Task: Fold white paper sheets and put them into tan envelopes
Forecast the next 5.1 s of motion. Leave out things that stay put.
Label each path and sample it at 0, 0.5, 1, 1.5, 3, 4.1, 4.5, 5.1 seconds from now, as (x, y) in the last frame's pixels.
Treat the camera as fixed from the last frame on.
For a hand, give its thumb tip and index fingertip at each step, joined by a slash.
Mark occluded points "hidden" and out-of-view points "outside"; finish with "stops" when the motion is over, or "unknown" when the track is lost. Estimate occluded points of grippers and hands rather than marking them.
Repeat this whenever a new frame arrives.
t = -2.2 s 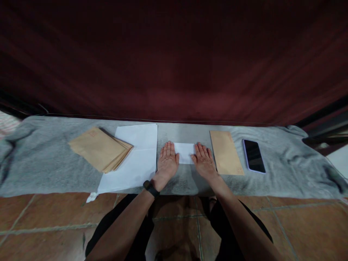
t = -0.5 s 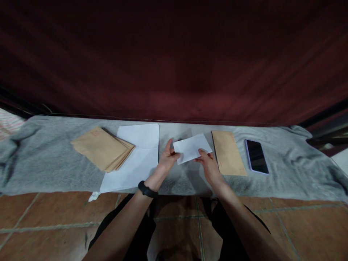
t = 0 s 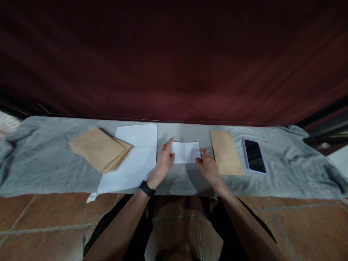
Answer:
left hand: (172, 155)/(171, 139) (188, 168)/(190, 156) (184, 172)/(183, 157) (179, 168)/(175, 155) (187, 157)/(188, 147) (183, 157)/(178, 145) stops
right hand: (198, 159)/(200, 151) (190, 161)/(189, 152) (188, 171)/(192, 156) (192, 171)/(198, 156) (190, 154)/(193, 146) (192, 153)/(196, 143) (196, 153)/(200, 145) (197, 154)/(197, 154)

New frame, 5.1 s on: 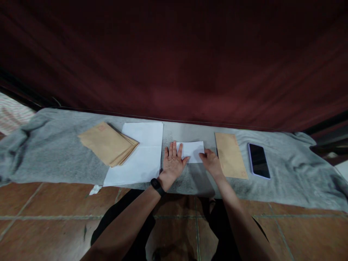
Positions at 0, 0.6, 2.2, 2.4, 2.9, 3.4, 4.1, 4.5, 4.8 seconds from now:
left hand: (188, 158)/(181, 144) (180, 149)/(175, 142) unknown
right hand: (201, 154)/(201, 155) (200, 151)/(201, 153) (204, 152)/(207, 148) (203, 156)/(204, 150) (202, 159)/(203, 152) (187, 168)/(189, 155) (196, 162)/(200, 153) (189, 157)/(189, 148) (189, 157)/(190, 148)

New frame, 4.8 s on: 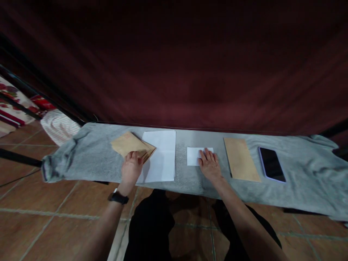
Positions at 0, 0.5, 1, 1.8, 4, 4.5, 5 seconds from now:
tan envelope: (129, 146) (144, 149) (169, 155) (182, 159) (198, 173) (195, 172) (185, 166)
left hand: (142, 157)/(140, 153) (157, 157)/(160, 156) (191, 170)/(192, 166) (189, 172)/(192, 150) (192, 181)/(204, 164) (186, 178)/(197, 160) (186, 175)/(198, 158)
right hand: (200, 160)/(201, 152) (195, 156)/(195, 151) (190, 161)/(187, 160) (200, 162)/(197, 160) unknown

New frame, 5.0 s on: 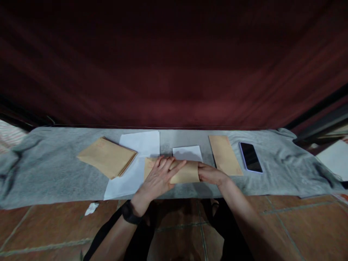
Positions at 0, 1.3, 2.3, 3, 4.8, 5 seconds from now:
folded white paper: (188, 154) (197, 142) (191, 154) (191, 154) hidden hidden
tan envelope: (172, 171) (155, 163) (161, 163) (169, 164) (185, 144) (184, 145)
left hand: (173, 180)/(184, 162) (161, 173)/(159, 149) (168, 174)/(167, 149) (175, 175)/(175, 151) (189, 164)/(186, 161) (187, 165)/(184, 163)
right hand: (187, 164)/(185, 163) (206, 145)/(206, 146) (196, 154)/(195, 158) (187, 163)/(185, 166) (192, 163)/(189, 160) (194, 164)/(193, 162)

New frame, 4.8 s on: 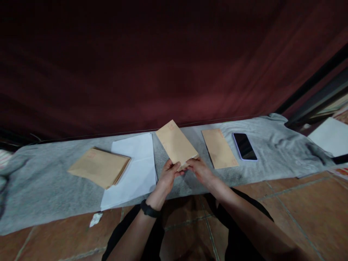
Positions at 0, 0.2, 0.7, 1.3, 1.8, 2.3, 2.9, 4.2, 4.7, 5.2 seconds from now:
tan envelope: (177, 144) (176, 144) (180, 152) stops
left hand: (182, 163)/(180, 160) (181, 164)/(178, 162) (178, 168)/(172, 167) (178, 171)/(174, 167) (176, 162)/(178, 160) (183, 142)/(183, 135) (184, 149)/(187, 141) (192, 180)/(193, 164) (194, 188)/(194, 173) (196, 194)/(194, 173)
right hand: (185, 161)/(183, 159) (188, 162)/(187, 160) (192, 161)/(191, 155) (183, 168)/(179, 157) (182, 169)/(179, 158) (182, 169)/(179, 158) (189, 167)/(181, 161) (196, 160)/(191, 164) (184, 168)/(178, 163) (183, 159)/(178, 151)

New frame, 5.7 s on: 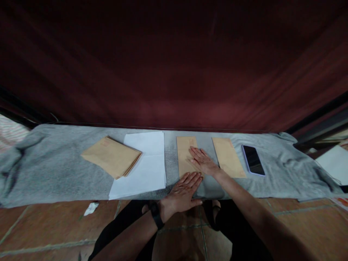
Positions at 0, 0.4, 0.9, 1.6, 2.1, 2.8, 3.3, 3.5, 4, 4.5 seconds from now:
left hand: (203, 203)/(203, 180) (203, 204)/(203, 179) (202, 204)/(204, 180) (199, 200)/(199, 179) (195, 194)/(196, 178) (185, 183)/(191, 177) (186, 179)/(189, 178) (185, 179)/(188, 178) (189, 180)/(193, 174) (189, 181)/(192, 175)
right hand: (192, 161)/(189, 151) (188, 166)/(181, 159) (181, 148)/(180, 141) (192, 167)/(190, 155) (199, 183)/(196, 168) (203, 181)/(197, 174) (203, 175)/(199, 175) (203, 174)/(201, 175) stops

